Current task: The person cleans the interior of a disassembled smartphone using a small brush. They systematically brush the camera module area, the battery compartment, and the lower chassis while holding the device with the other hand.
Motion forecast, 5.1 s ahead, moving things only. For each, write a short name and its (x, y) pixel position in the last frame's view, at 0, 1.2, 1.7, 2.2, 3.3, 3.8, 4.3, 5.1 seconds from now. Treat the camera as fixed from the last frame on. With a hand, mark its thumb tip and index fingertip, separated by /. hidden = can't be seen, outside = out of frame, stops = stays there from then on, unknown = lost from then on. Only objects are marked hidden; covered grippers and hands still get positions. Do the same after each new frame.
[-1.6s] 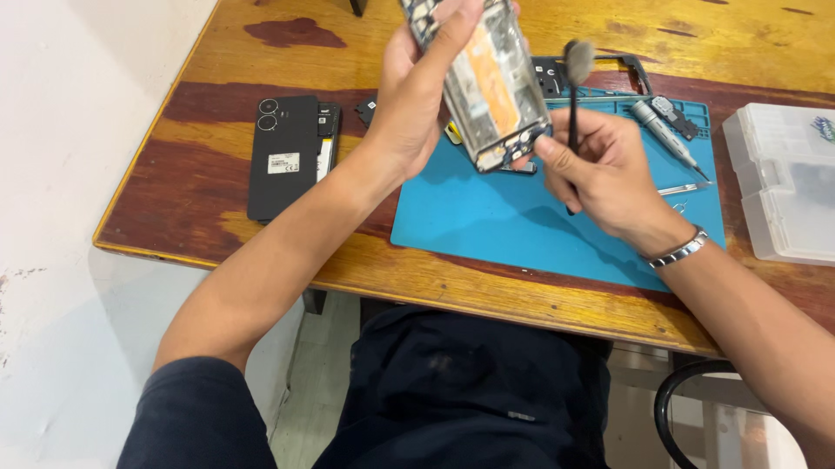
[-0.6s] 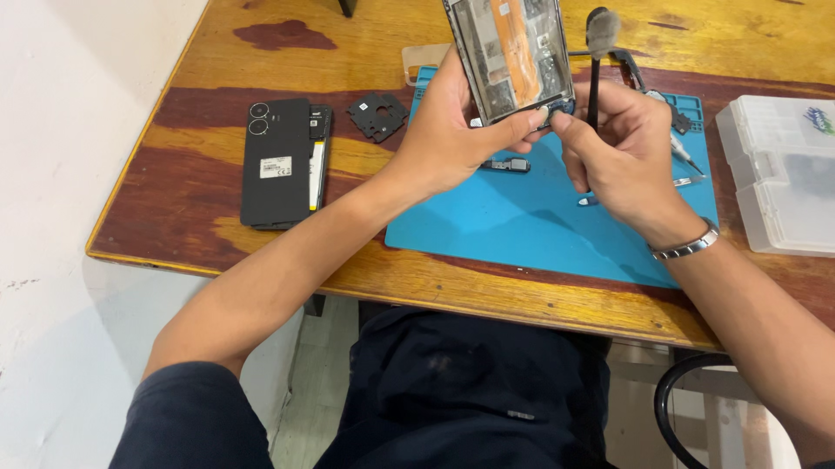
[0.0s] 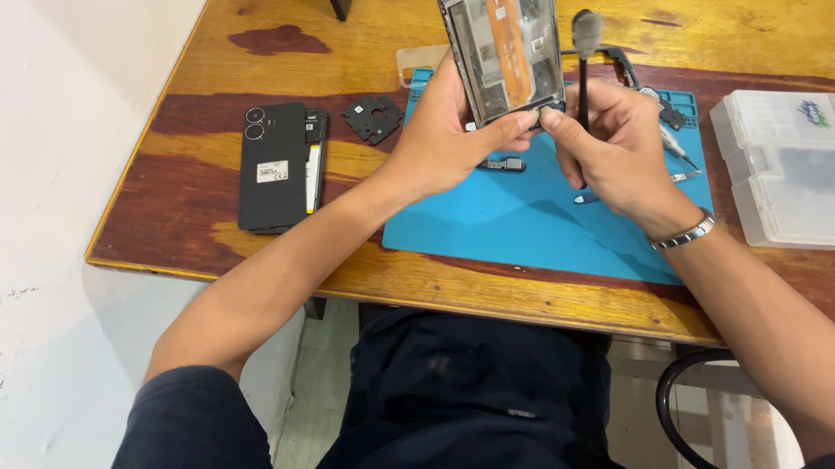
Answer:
disassembled smartphone chassis: (500, 26) (499, 29) (489, 26) (525, 53) (563, 107) (516, 105) (505, 96) (498, 85)
small black brush with grey bristles: (583, 96) (578, 114) (609, 92) (637, 72) (676, 65) (673, 71) (668, 51) (682, 45)
left hand: (523, 115)/(513, 54) (525, 131)/(512, 52) (518, 122)/(503, 45) (516, 149)/(521, 75) (528, 174)/(544, 133) (525, 134)/(525, 117) (515, 123)/(514, 101) (513, 124)/(509, 95)
right hand: (550, 115)/(544, 116) (548, 118)/(544, 122) (576, 105)/(575, 92) (596, 70)/(593, 59) (640, 50)/(636, 42) (626, 63)/(618, 70) (623, 56)/(616, 64) (646, 46)/(643, 56)

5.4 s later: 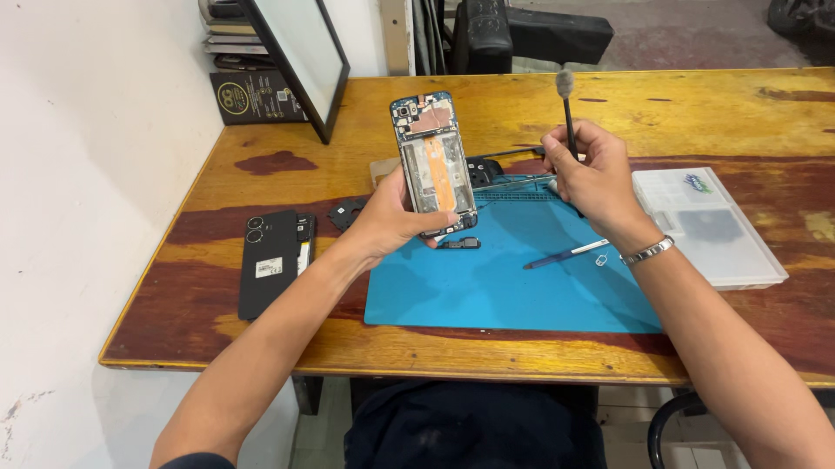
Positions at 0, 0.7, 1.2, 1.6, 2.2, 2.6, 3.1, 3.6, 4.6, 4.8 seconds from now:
disassembled smartphone chassis: (434, 164) (439, 158) (440, 150) (441, 151) (439, 151) (439, 151) (441, 148) stops
small black brush with grey bristles: (571, 139) (489, 200) (501, 189) (502, 191) (507, 189) (508, 187) (507, 187) (509, 187) (515, 186) (515, 188)
left hand: (455, 218)/(448, 175) (457, 218)/(451, 162) stops
right hand: (547, 140)/(546, 147) (470, 215)/(472, 191) (479, 218)/(490, 218) (479, 220)/(489, 220) (487, 211)/(494, 213) (486, 218)/(494, 212) (482, 218)/(499, 216) (481, 216)/(504, 211) (495, 205)/(507, 211) (497, 209)/(494, 206)

